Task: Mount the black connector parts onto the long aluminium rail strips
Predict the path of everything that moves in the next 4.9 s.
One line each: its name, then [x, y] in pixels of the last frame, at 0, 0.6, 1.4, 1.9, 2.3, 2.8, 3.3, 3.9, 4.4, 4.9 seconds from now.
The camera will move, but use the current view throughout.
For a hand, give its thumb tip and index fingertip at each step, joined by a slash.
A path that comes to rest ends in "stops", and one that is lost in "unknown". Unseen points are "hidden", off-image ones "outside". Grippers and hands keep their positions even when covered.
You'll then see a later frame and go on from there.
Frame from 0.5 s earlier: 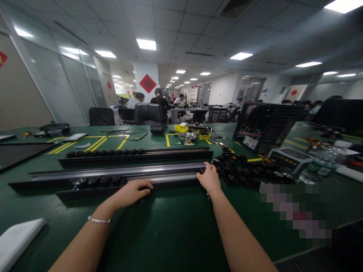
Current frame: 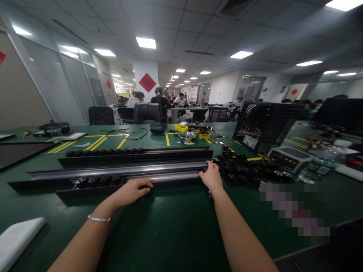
black connector part: [205, 168] [208, 166] [222, 164] [224, 164] hidden hidden hidden hidden hidden hidden
black connector part: [117, 181] [117, 181] [117, 181] [119, 179] [119, 178] [119, 178] [122, 178] [125, 178] stops
left hand: [150, 189]/[153, 188] [150, 190]/[153, 188] [149, 189]/[153, 187] [126, 172]/[124, 166] [121, 178]/[122, 173] [121, 179]/[120, 173] [124, 179]/[124, 173] [127, 179]/[127, 172] stops
right hand: [203, 172]/[207, 162] [206, 171]/[210, 162] [222, 167]/[222, 161] [228, 167]/[226, 159] [203, 166]/[204, 155] [189, 172]/[188, 167] stops

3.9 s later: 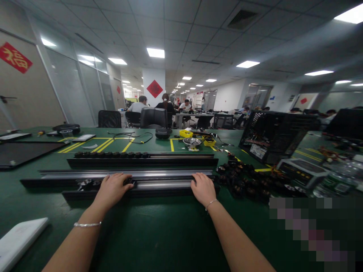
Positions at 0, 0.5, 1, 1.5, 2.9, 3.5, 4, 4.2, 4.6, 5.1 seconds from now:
black connector part: [129, 182] [130, 182] [130, 182] [131, 182] [136, 182] [138, 182] [141, 182] [142, 182] stops
left hand: [131, 184]/[131, 177] [132, 184]/[132, 177] [133, 184]/[133, 178] [134, 183]/[133, 177] [139, 184]/[137, 175] [140, 184]/[138, 175] [143, 183]/[141, 176] [144, 183]/[142, 176] stops

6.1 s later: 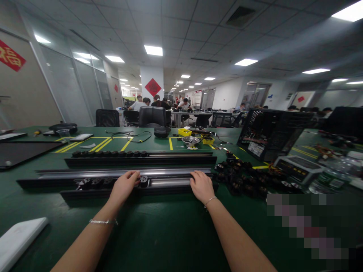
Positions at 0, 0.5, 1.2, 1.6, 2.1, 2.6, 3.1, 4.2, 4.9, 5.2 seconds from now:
black connector part: [143, 181] [151, 182] [155, 182] [156, 181] [157, 181] [159, 181] [161, 180] [165, 181] [169, 181] [170, 181]
left hand: [140, 171]/[140, 173] [140, 171]/[142, 174] [148, 180]/[148, 181] [150, 180]/[149, 181] [151, 181]/[151, 183] [151, 181]/[151, 184] [151, 182]/[151, 184] [149, 183]/[150, 185] stops
right hand: [192, 178]/[190, 174] [192, 178]/[190, 173] [187, 180]/[183, 175] [170, 192]/[162, 182] [166, 194]/[160, 186] [168, 194]/[161, 186] [169, 194]/[163, 186] [173, 194]/[167, 186] [180, 194]/[172, 185] [183, 195]/[173, 185]

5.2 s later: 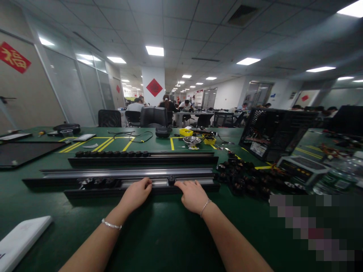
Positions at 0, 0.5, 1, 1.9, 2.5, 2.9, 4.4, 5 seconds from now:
black connector part: [171, 181] [172, 181] [174, 181] [177, 180] [181, 180] [181, 180] [188, 180] [188, 180]
right hand: [184, 195]/[175, 185] [186, 197]/[176, 184] [188, 197]/[177, 185] [191, 195]/[180, 185] [194, 193]/[184, 185] [195, 193]/[185, 185] [201, 192]/[191, 185] [203, 192]/[191, 185]

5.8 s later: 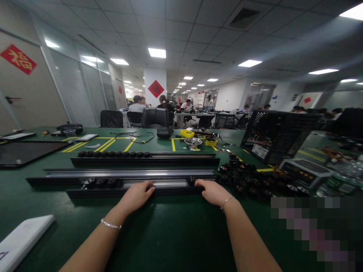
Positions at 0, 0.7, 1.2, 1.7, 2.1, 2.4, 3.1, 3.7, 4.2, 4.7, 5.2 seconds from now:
black connector part: [192, 181] [194, 181] [199, 180] [202, 181] [208, 181] [210, 181] [218, 180] [221, 176] [221, 175] [235, 173] [233, 172]
left hand: [154, 188]/[154, 187] [154, 188]/[154, 188] [154, 188]/[153, 188] [154, 188]/[154, 188] [154, 188]/[154, 187] [154, 187]/[154, 187] [153, 188]/[153, 188] [154, 188]/[154, 188] [154, 188]/[154, 188] [153, 186]/[153, 187] [128, 174]/[122, 165]
right hand: [206, 193]/[195, 186] [210, 193]/[198, 186] [214, 192]/[202, 187] [218, 192]/[205, 186] [222, 192]/[212, 186] [223, 192]/[213, 186] [231, 191]/[221, 186] [219, 180]/[221, 174] [218, 178]/[222, 172] [235, 174]/[237, 169] [233, 174]/[236, 166]

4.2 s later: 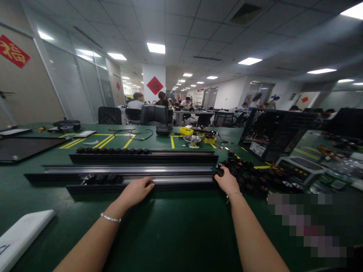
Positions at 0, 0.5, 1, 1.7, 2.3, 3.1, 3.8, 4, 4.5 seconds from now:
black connector part: [220, 172] [233, 170] [231, 169] hidden hidden hidden hidden hidden hidden
black connector part: [113, 179] [113, 179] hidden hidden hidden [130, 177] [132, 177] [136, 177] [137, 176]
left hand: [154, 184]/[153, 184] [152, 182]/[153, 183] [128, 170]/[122, 161] [123, 177]/[118, 171] [125, 176]/[126, 173] [132, 175]/[132, 173] [133, 175]/[133, 173] [137, 176]/[138, 173] [139, 176]/[139, 172]
right hand: [217, 174]/[221, 169] [233, 171]/[235, 166] [231, 171]/[234, 163] [203, 174]/[200, 171] stops

